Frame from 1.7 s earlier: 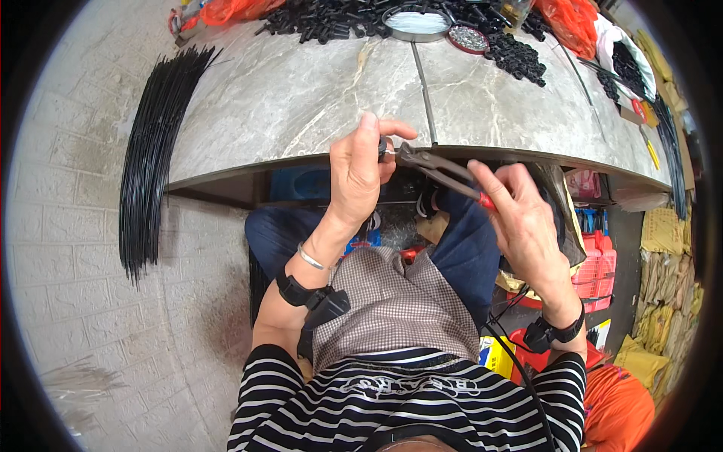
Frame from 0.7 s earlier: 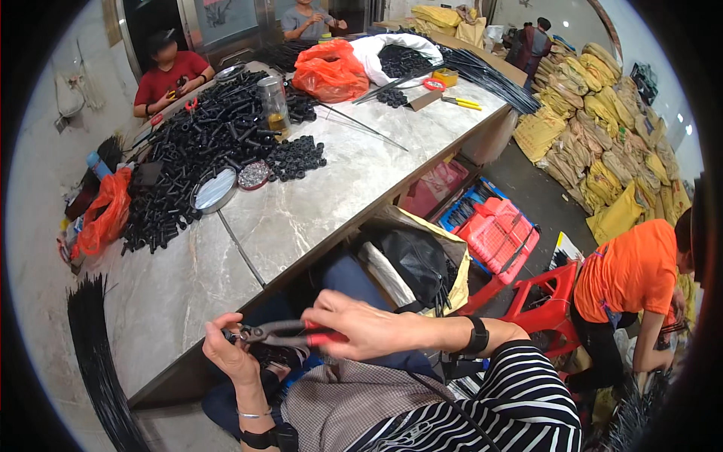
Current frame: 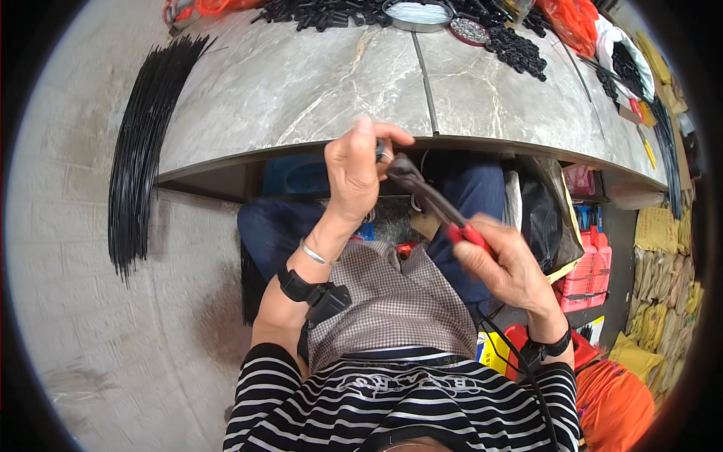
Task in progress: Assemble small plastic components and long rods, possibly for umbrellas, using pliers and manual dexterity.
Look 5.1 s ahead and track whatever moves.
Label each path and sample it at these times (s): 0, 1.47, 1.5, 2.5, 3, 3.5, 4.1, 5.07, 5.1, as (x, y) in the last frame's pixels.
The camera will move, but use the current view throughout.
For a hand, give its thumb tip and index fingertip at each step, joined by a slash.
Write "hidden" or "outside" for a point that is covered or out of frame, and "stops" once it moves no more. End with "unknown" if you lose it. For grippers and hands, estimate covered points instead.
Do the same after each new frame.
red-handled pliers: (443, 212) (441, 230) (440, 224) (434, 218) (435, 219) (440, 221) (452, 216) (477, 94) (477, 94)
black umbrella rib assembly with hub: (381, 150) (384, 157) (383, 155) (376, 154) (375, 157) (379, 161) (354, 136) (351, 155) (350, 155)
left hand: (362, 120)/(405, 144) (368, 123)/(411, 155) (367, 123)/(411, 154) (358, 122)/(400, 157) (358, 125)/(402, 160) (360, 128)/(404, 164) (346, 113)/(376, 105) (345, 163)/(369, 155) (344, 163)/(368, 155)
right hand: (453, 257)/(458, 228) (439, 279)/(450, 248) (444, 270)/(456, 240) (451, 254)/(444, 209) (453, 252)/(448, 209) (455, 254)/(449, 220) (469, 239)/(462, 217) (478, 42)/(478, 44) (476, 42)/(475, 44)

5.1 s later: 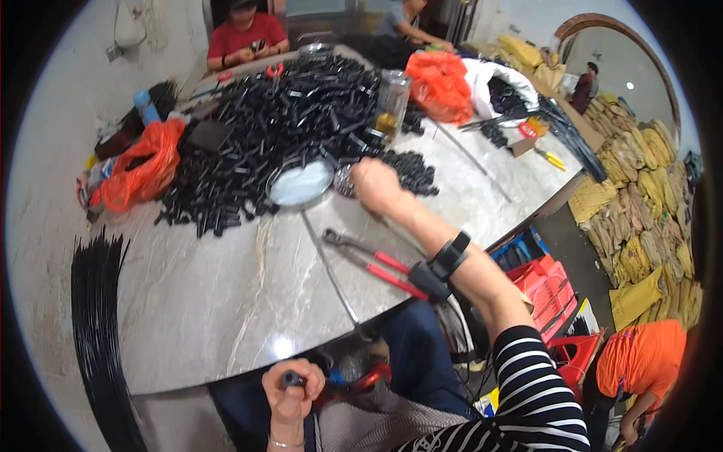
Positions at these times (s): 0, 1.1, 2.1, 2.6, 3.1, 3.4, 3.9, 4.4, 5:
black umbrella rib assembly with hub: (293, 380) (308, 424) (347, 428) (355, 387) (370, 376) stops
left hand: (292, 392)/(307, 370) (312, 441)/(322, 409) (357, 440)/(350, 406) (365, 401)/(358, 366) (382, 389)/(372, 355) (390, 386)/(377, 358) (389, 386)/(374, 358) stops
right hand: (360, 180)/(360, 181) (417, 176)/(400, 169) (367, 427)/(356, 422) (374, 383)/(362, 376) (388, 371)/(377, 364) stops

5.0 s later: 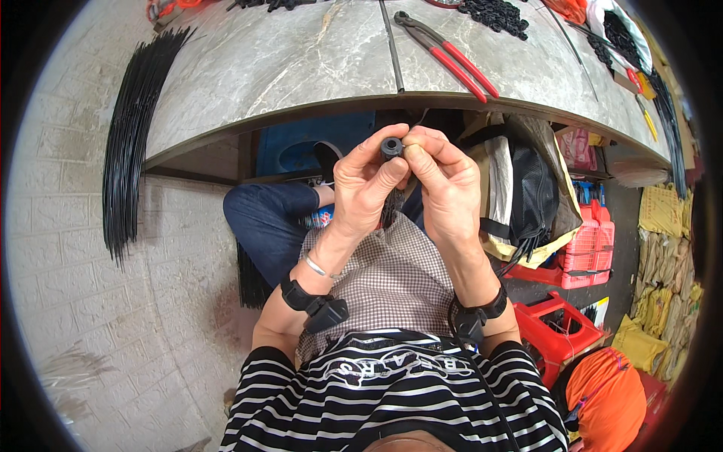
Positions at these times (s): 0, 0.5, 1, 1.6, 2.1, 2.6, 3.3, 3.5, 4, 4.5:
red-handled pliers: (445, 53) (445, 53) (445, 53) (445, 53) (439, 51) (429, 127) (392, 199) (396, 203) (405, 206) (414, 205)
black umbrella rib assembly with hub: (391, 149) (390, 152) (382, 147) (331, 130) (326, 143) (322, 129) (329, 157) (332, 159) (342, 159) (346, 159)
left hand: (405, 166)/(401, 128) (400, 172)/(403, 130) (382, 165)/(404, 126) (325, 133)/(343, 104) (303, 128)/(324, 112) (299, 101)/(353, 111) (306, 118)/(355, 132) (309, 122)/(360, 140) (318, 123)/(366, 138) (324, 125)/(369, 141)
right hand: (411, 151)/(405, 141) (408, 156)/(406, 145) (399, 151)/(403, 143) (339, 128)/(345, 128) (426, 74)/(439, 50) (441, 138)/(429, 141) (405, 204)/(384, 207) (407, 203)/(391, 212) (415, 200)/(391, 200) (422, 210)/(407, 210)

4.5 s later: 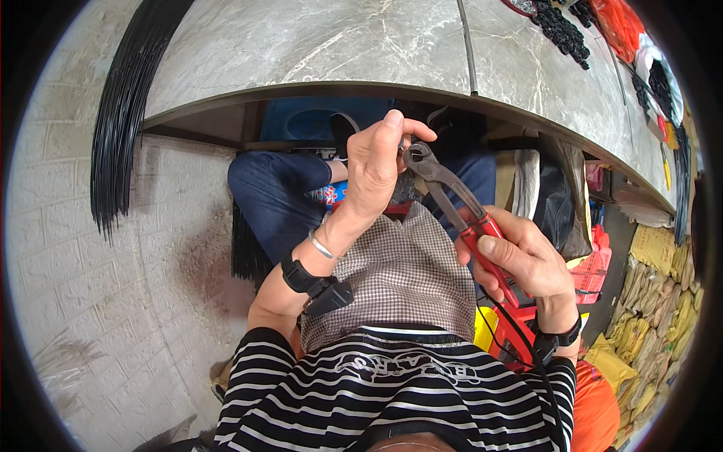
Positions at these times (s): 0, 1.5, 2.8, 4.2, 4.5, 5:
red-handled pliers: (472, 226) (502, 73) stops
black umbrella rib assembly with hub: (402, 156) (550, 168) (257, 235) hidden hidden hidden
left hand: (387, 113)/(427, 140) (592, 231)/(583, 135) (266, 235)/(258, 234) (332, 320)/(330, 316) (327, 305)/(325, 301) (228, 308)/(195, 279)
right hand: (483, 235)/(459, 226) (483, 167)/(474, 143) (432, 197)/(427, 175) (434, 225)/(426, 210) (423, 234)/(419, 223) unknown

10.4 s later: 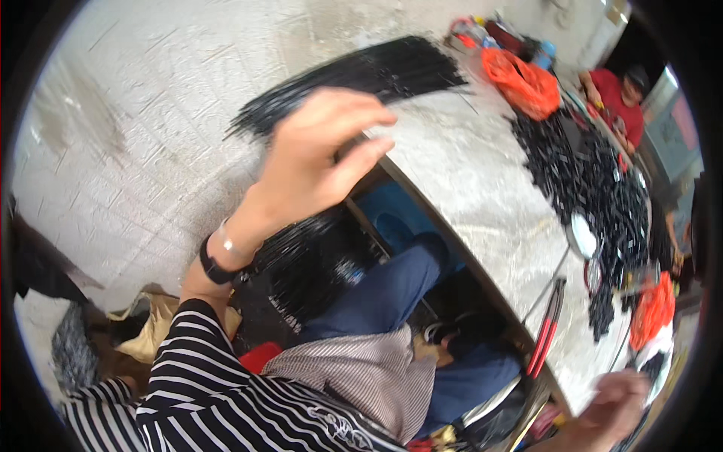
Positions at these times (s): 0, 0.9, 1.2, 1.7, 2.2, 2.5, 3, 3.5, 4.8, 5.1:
handful of black umbrella ribs: hidden (371, 117) (371, 125) (414, 160) (420, 167) (429, 175) (441, 179) (440, 179) (437, 153) (453, 142)
left hand: (358, 140)/(368, 119) (333, 142)/(342, 124) (345, 149)/(345, 144) (379, 201)/(373, 190) (402, 194)/(387, 191) (396, 188)/(387, 197) (367, 143)/(363, 140) (354, 143)/(350, 141) (379, 101)/(392, 97) (387, 107)/(406, 101)
right hand: (628, 386)/(634, 372) (512, 304)/(504, 297) (455, 269)/(446, 271) (402, 194)/(383, 199) (390, 205)/(385, 206) (401, 211)/(397, 213) (423, 222)/(412, 224) (420, 221)/(409, 224) (411, 196)/(401, 197) (445, 195)/(433, 194)

